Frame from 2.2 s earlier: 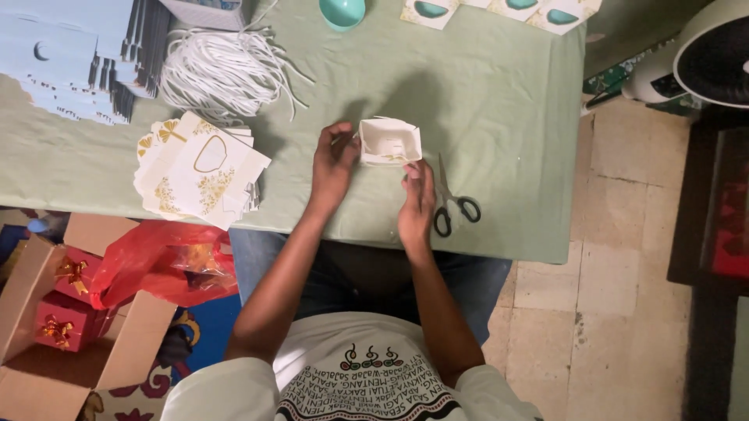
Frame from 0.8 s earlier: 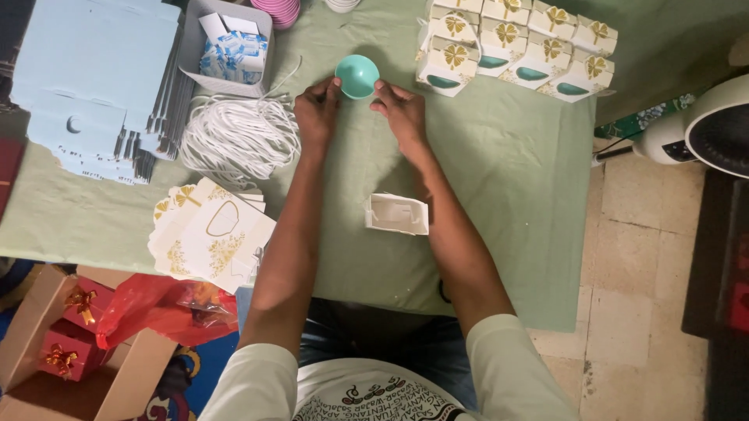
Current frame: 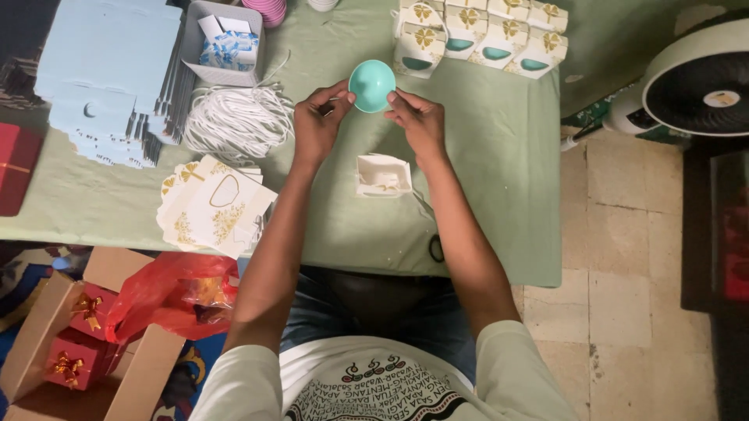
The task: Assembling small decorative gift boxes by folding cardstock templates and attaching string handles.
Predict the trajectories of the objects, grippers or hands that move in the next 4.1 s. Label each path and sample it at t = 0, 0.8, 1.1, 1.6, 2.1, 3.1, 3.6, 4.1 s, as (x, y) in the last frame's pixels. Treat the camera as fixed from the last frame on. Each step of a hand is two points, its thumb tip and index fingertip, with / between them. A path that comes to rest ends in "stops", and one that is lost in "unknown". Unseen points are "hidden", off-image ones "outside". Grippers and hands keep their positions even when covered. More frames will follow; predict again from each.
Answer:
small teal bowl: (372, 87) (397, 181) (394, 186) (393, 189) (390, 199) (385, 193) stops
left hand: (357, 96)/(351, 84) (374, 190)/(373, 189) (377, 195)/(380, 185) (376, 190)/(375, 184) (376, 195)/(374, 189) (368, 193)/(368, 191) (367, 199)/(366, 202) (372, 198)/(371, 200)
right hand: (387, 94)/(392, 88) (418, 192)/(424, 182) (416, 194)/(416, 184) (413, 194)/(412, 185) (410, 202)/(407, 191) (402, 201)/(404, 196) (398, 203)/(402, 191) (393, 201)/(395, 192)

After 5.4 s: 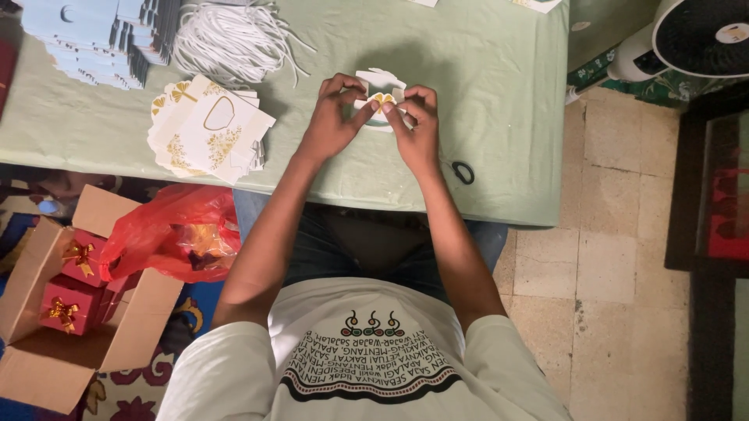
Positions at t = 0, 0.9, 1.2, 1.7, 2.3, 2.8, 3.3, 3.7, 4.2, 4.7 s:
left hand: (377, 104)/(371, 106) (379, 98)/(370, 75) (373, 93)/(371, 80) (367, 83)/(372, 76) (370, 90)/(370, 90) (378, 95)/(376, 87) (382, 98)/(383, 91) (381, 99)/(382, 95) (385, 104)/(379, 96) (388, 118)/(375, 93)
right hand: (388, 106)/(390, 117) (387, 102)/(397, 80) (387, 104)/(397, 80) (394, 88)/(390, 78) (391, 91)/(390, 80) (395, 88)/(398, 66) (402, 91)/(387, 75) (404, 94)/(388, 79) (401, 98)/(392, 83) (400, 91)/(389, 81)

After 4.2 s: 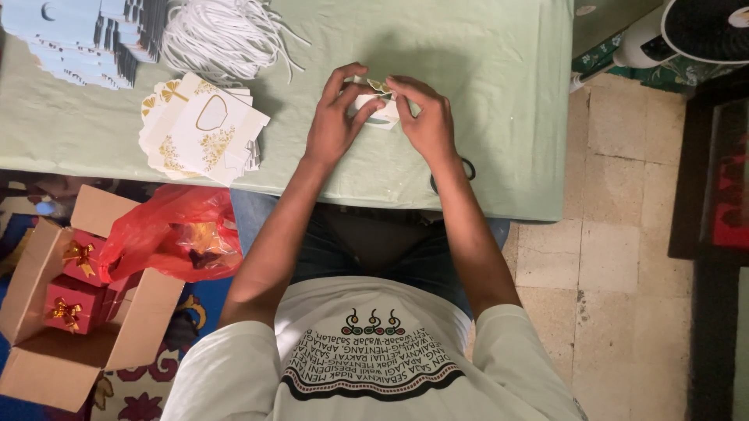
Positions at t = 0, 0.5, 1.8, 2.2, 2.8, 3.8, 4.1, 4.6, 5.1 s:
left hand: (381, 102)/(375, 94) (385, 116)/(371, 90) (366, 84)/(368, 78) (366, 83)/(375, 69) (392, 99)/(376, 71) (373, 97)/(376, 77) (373, 96)/(373, 78) (372, 87)/(369, 77) (375, 98)/(371, 77)
right hand: (398, 95)/(388, 80) (396, 87)/(384, 77) (388, 81)/(384, 75) (391, 81)/(384, 68) (390, 83)/(378, 66) (380, 107)/(388, 68) (383, 98)/(383, 77) (382, 101)/(379, 84) (382, 100)/(409, 68)

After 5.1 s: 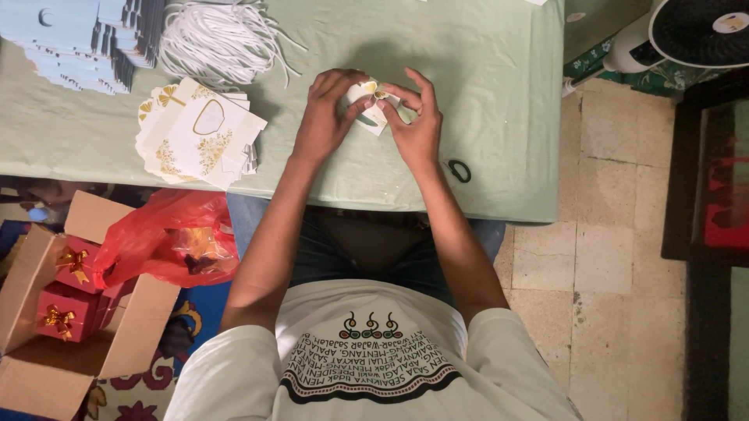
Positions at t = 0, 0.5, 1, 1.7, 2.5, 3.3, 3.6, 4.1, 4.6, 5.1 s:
left hand: (372, 101)/(368, 80) (370, 96)/(367, 88) (364, 93)/(369, 85) (363, 102)/(375, 84) (367, 83)/(372, 87) (375, 86)/(379, 93) (372, 86)/(381, 89) (373, 89)/(358, 79) (357, 89)/(368, 85) (368, 105)/(362, 99)
right hand: (379, 103)/(406, 71) (383, 101)/(383, 97) (372, 117)/(383, 100) (377, 113)/(379, 84) (377, 115)/(370, 99) (379, 114)/(370, 100) (378, 116)/(372, 98) (376, 80)/(385, 82) (384, 93)/(379, 81) (376, 95)/(361, 91)

